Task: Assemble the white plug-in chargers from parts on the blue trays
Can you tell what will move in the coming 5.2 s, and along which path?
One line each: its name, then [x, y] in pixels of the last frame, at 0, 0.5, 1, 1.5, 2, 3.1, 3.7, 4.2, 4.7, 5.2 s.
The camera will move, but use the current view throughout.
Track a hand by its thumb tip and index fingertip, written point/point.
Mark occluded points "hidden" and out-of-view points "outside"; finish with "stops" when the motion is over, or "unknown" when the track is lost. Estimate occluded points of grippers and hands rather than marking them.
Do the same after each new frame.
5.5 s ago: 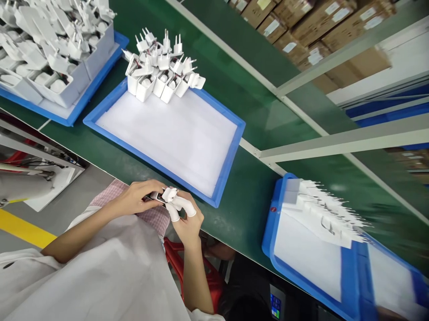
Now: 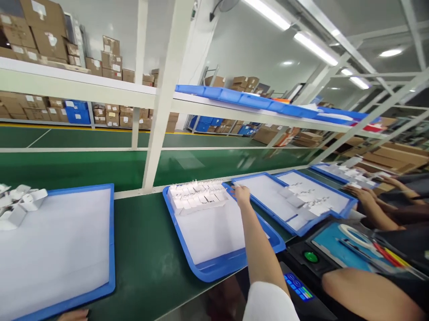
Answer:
white plug-in charger: [11, 218] [11, 218] [26, 218] outside outside outside outside outside outside outside
right hand: [233, 183]/[231, 184] [83, 255]/[87, 238] [13, 226]/[22, 220] outside outside outside outside outside outside outside

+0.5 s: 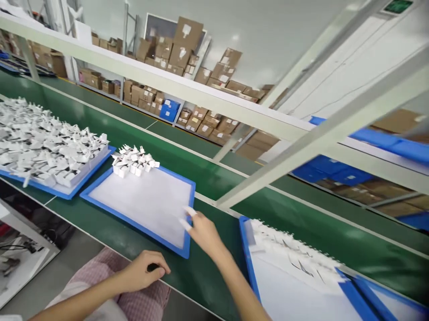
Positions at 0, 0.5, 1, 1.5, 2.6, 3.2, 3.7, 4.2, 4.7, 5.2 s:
white plug-in charger: [138, 169] [144, 171] [135, 233] [142, 259] [143, 256] [143, 248] [132, 247] [128, 243] [127, 241] [134, 238]
left hand: [166, 271]/[169, 277] [133, 243]/[138, 255] [129, 240]/[138, 221] [138, 252]/[151, 241] [138, 252]/[150, 241] [142, 250]/[145, 241] [131, 252]/[128, 242] [131, 248]/[127, 239] [125, 252]/[134, 234] [130, 243]/[133, 231]
right hand: [183, 220]/[183, 210] [141, 172]/[144, 172] [141, 239]/[133, 224] [148, 247]/[150, 244] [151, 248]/[154, 240] [144, 252]/[155, 234] [134, 252]/[135, 241] [128, 250]/[127, 230] [128, 249]/[127, 233] [142, 230]/[139, 231]

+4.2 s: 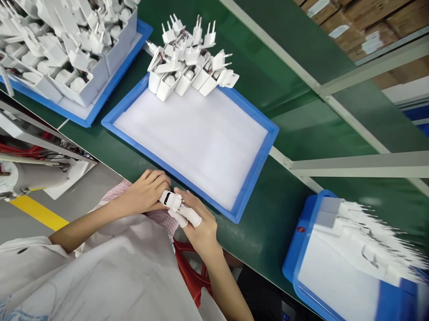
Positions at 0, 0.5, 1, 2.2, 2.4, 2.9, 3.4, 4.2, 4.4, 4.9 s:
white plug-in charger: [170, 200] [169, 197] [177, 195] [168, 195] [168, 196] [172, 198] [172, 198] [190, 214] [193, 213] [214, 236]
left hand: [175, 207]/[166, 190] [168, 213]/[179, 191] [174, 201]/[176, 185] [170, 205]/[174, 187] [168, 201]/[174, 191] [172, 190]/[174, 194] [176, 189]/[172, 190] [156, 168]/[159, 171] [174, 214]/[181, 192] [205, 240]/[226, 212]
right hand: [172, 210]/[174, 194] [171, 206]/[171, 192] [191, 190]/[186, 189] [175, 205]/[170, 194] [176, 207]/[170, 193] [181, 201]/[181, 197] [170, 205]/[173, 193] [190, 220]/[192, 217] [196, 219]/[201, 217] unknown

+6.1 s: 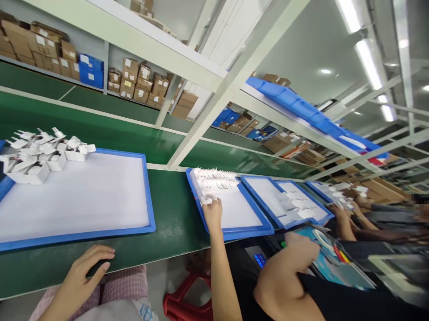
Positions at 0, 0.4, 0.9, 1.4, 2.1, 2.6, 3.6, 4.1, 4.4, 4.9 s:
white plug-in charger: [79, 154] [79, 154] [85, 155] [81, 282] [104, 268] [105, 270] [106, 263] [100, 263] [95, 266] [96, 272]
left hand: [107, 263]/[113, 259] [104, 264]/[108, 272] [97, 261]/[102, 265] [53, 291]/[105, 259] [93, 265]/[110, 245] [91, 267]/[109, 248] [100, 268]/[107, 249] [104, 272]/[103, 265] [103, 272]/[102, 266] [104, 273]/[105, 263]
right hand: [204, 197]/[207, 196] [120, 205]/[119, 197] [72, 160]/[96, 144] [98, 280]/[97, 229] [111, 258]/[109, 243] [107, 263]/[107, 247] [96, 282]/[114, 241] [103, 265]/[101, 258] [101, 269]/[99, 264] [111, 272]/[95, 266]

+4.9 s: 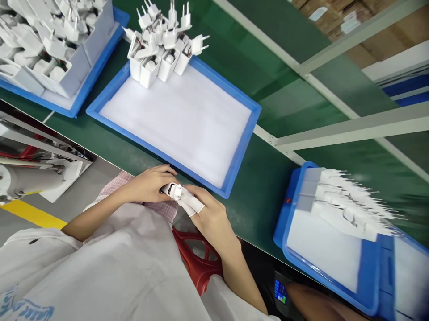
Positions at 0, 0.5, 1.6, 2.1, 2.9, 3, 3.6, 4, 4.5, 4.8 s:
white plug-in charger: [172, 191] [172, 189] [182, 197] [202, 198] [194, 205] [193, 204] [336, 243] [338, 236] [330, 217] hidden
left hand: [175, 195]/[177, 188] [174, 198]/[181, 185] [164, 181]/[169, 177] [164, 181]/[172, 180] [199, 221]/[218, 189] [200, 219]/[216, 188] [180, 191]/[188, 179] [174, 188]/[180, 181] [175, 187]/[181, 183] [174, 189]/[180, 190]
right hand: [186, 201]/[178, 188] [179, 199]/[174, 188] [188, 203]/[191, 191] [197, 202]/[202, 197] [201, 195]/[190, 195] [197, 194]/[186, 194] [352, 250]/[327, 239] [322, 231]/[326, 229] [319, 217]/[329, 208] [341, 234]/[344, 227]

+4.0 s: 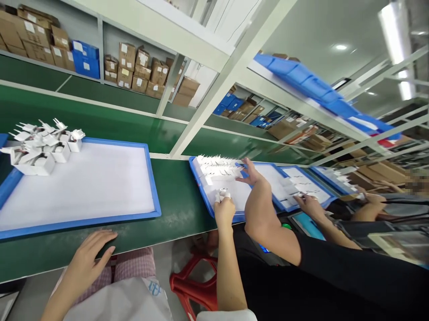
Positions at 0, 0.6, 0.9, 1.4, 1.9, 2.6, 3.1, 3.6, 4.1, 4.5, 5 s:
white plug-in charger: [223, 195] [217, 187] hidden hidden hidden hidden hidden hidden hidden hidden hidden
white plug-in charger: [44, 165] [44, 165] [44, 165] [40, 171] [44, 169] [52, 178] [120, 245] [115, 244] [113, 252] [114, 256] [108, 247]
left hand: [112, 247]/[117, 235] [113, 245]/[118, 237] [109, 249]/[117, 244] [51, 177]/[38, 179] [56, 171]/[45, 177] [64, 182]/[55, 190] [113, 263]/[111, 243] [106, 253]/[115, 234] [102, 257]/[118, 237] [112, 251]/[117, 238] [104, 251]/[113, 234]
right hand: [217, 198]/[219, 194] [213, 190]/[214, 182] [217, 195]/[218, 190] [158, 215]/[154, 212] [164, 213]/[162, 208] [152, 223]/[149, 216] [120, 250]/[118, 235] [131, 235]/[126, 227] [121, 239]/[118, 237] [115, 240]/[115, 235] [103, 263]/[114, 237]

